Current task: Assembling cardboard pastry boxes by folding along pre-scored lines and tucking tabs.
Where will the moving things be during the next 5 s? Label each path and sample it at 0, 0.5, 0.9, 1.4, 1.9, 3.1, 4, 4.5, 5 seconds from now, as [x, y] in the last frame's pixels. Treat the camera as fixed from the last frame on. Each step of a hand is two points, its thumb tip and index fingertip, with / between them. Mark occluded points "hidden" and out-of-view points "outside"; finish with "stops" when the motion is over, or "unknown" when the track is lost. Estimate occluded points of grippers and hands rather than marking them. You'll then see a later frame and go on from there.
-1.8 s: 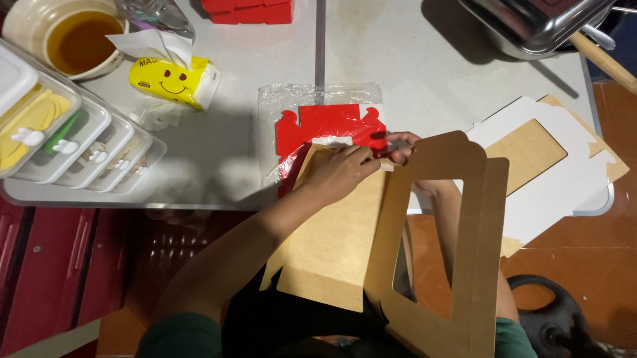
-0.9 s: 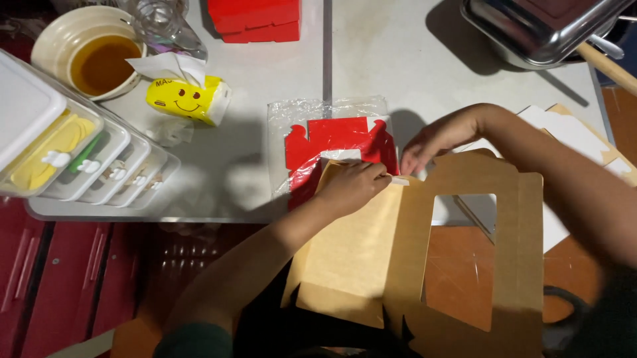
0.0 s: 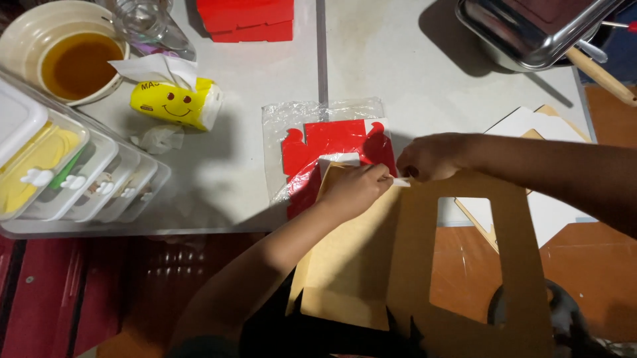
white and kraft cardboard pastry box with window lid: [398, 251] [403, 250] [405, 247] [400, 232] [390, 230] [398, 225] [379, 232] [375, 227] [385, 179]
left hand: [384, 184]/[388, 186] [376, 182]/[381, 183] [375, 185]/[381, 184] [368, 182]/[366, 186] [343, 167]/[352, 158] [360, 153]/[380, 146] [363, 155]/[357, 159] [363, 149]/[366, 136] [338, 119]/[338, 123]
right hand: [415, 179]/[410, 179] [413, 173]/[407, 173] [406, 172]/[400, 170] [389, 164]/[386, 170] [376, 160]/[374, 165] [429, 293]/[444, 310] [433, 284]/[425, 268] [440, 279]/[435, 252] [448, 186]/[450, 187]

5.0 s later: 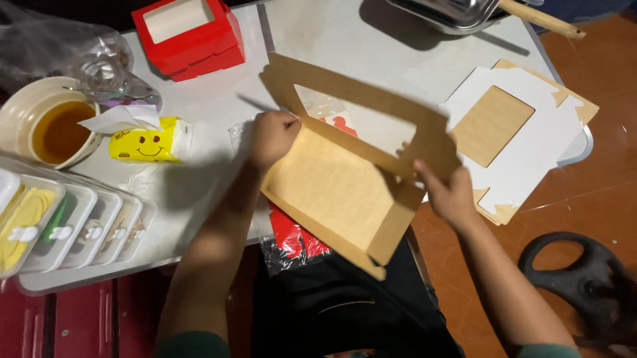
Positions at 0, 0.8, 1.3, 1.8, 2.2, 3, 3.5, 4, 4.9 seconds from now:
white and kraft cardboard pastry box with window lid: [350, 167] [337, 155] [325, 162] [323, 153] [331, 148] [324, 142] [326, 138] stops
left hand: [297, 123]/[300, 126] [366, 251]/[362, 221] [377, 235]/[363, 224] [370, 218]/[372, 199] [360, 220]/[368, 200] [354, 224]/[346, 214] [356, 210]/[351, 202] [350, 207]/[345, 203] [349, 205]/[342, 200]
right hand: [403, 160]/[408, 161] [412, 208]/[406, 194] [373, 206]/[372, 203] [385, 248]/[386, 229] [369, 218]/[371, 221] [356, 212]/[361, 211] [361, 202]/[366, 202] [362, 202]/[361, 204] [355, 206]/[357, 205]

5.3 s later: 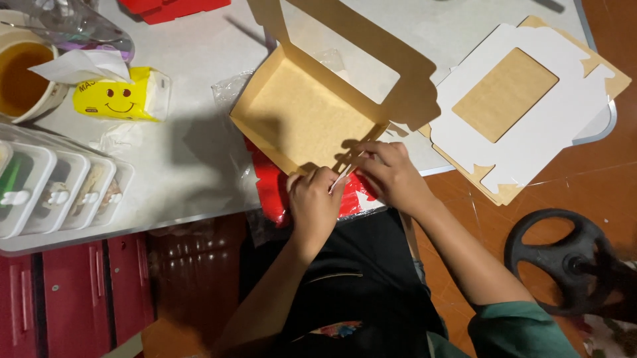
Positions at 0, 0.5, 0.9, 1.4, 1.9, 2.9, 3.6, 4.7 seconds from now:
white and kraft cardboard pastry box with window lid: [321, 99] [324, 98] [324, 95] [325, 90] [325, 87] [319, 97] [307, 98] [311, 97]
left hand: [347, 181]/[336, 181] [344, 181]/[342, 177] [341, 177]/[335, 185] [348, 185]/[335, 181] [345, 172]/[343, 174] [332, 159]/[335, 146] [333, 156]/[337, 154] [329, 151]/[335, 151]
right hand: [354, 169]/[352, 162] [350, 166]/[351, 160] [352, 166]/[352, 161] [378, 158]/[377, 149] [393, 156]/[392, 151] [377, 152]/[383, 146] [356, 164]/[367, 156] [358, 167]/[354, 157]

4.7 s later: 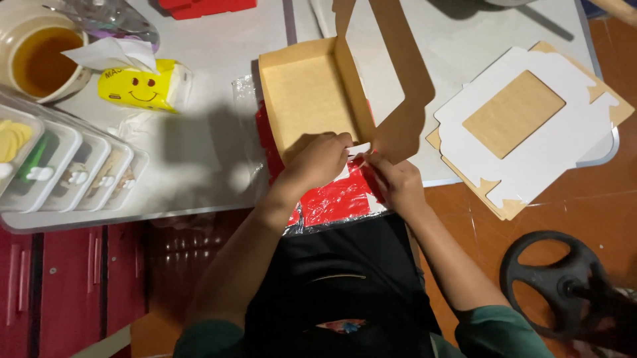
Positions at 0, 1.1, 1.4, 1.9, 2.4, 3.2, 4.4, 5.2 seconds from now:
white and kraft cardboard pastry box with window lid: [330, 97] [326, 96] [331, 97] [325, 98] [324, 99] [324, 100] [315, 104] [315, 106]
left hand: [344, 151]/[349, 152] [350, 149]/[348, 151] [350, 152]/[349, 151] [349, 151]/[352, 152] [351, 153]/[352, 152] [360, 151]/[361, 151] [353, 145]/[350, 149] [350, 149]/[350, 150]
right hand: [369, 169]/[366, 159] [360, 151]/[361, 149] [366, 148]/[367, 147] [361, 150]/[361, 149] [358, 164]/[353, 156] [366, 150]/[375, 147] [361, 155]/[363, 150] [362, 153]/[359, 155]

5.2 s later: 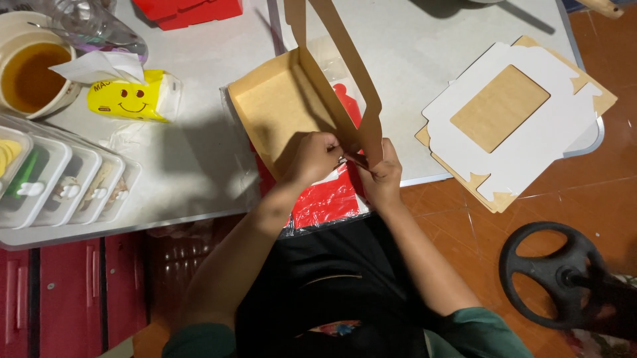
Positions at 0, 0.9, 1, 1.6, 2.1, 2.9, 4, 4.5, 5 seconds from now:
white and kraft cardboard pastry box with window lid: [304, 109] [305, 110] [306, 111] [301, 112] [306, 111] [319, 114] [313, 126] [309, 125] [306, 129]
left hand: [341, 150]/[340, 151] [341, 168]/[346, 152] [337, 162]/[344, 154] [333, 170]/[341, 165] [339, 170]/[341, 173] [331, 106]/[338, 94] [312, 109]/[340, 101] [287, 108]/[313, 115] [191, 199]/[194, 160]
right hand: [352, 153]/[348, 156] [356, 162]/[354, 164] [362, 158]/[362, 164] [357, 160]/[371, 165] [359, 166]/[377, 176] [367, 88]/[354, 79] [350, 103]/[343, 97] [341, 109]/[345, 94] [337, 107]/[349, 94]

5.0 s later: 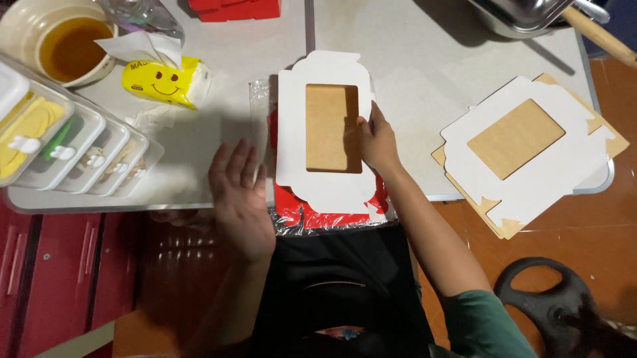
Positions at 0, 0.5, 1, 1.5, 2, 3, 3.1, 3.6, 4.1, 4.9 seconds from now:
white and kraft cardboard pastry box with window lid: [327, 131] [326, 171] [324, 177] [333, 180] [342, 165] [341, 166] [341, 166] [337, 162] [337, 162] [338, 135]
left hand: [217, 182]/[223, 145] [333, 143]/[344, 116] [326, 129]/[326, 128] [322, 121]/[321, 125] [314, 124]/[314, 129] [315, 126]/[313, 127] [314, 125]/[313, 126] [294, 164]/[273, 169] [288, 149]/[271, 163] [285, 124]/[274, 132]
right hand: [361, 114]/[374, 104] [335, 137]/[325, 128] [353, 154]/[357, 153] [361, 151]/[361, 145] [356, 118]/[361, 120] [385, 143]/[401, 159] [386, 141]/[401, 160] [382, 142]/[403, 162] [381, 141]/[404, 162] [386, 120]/[400, 132]

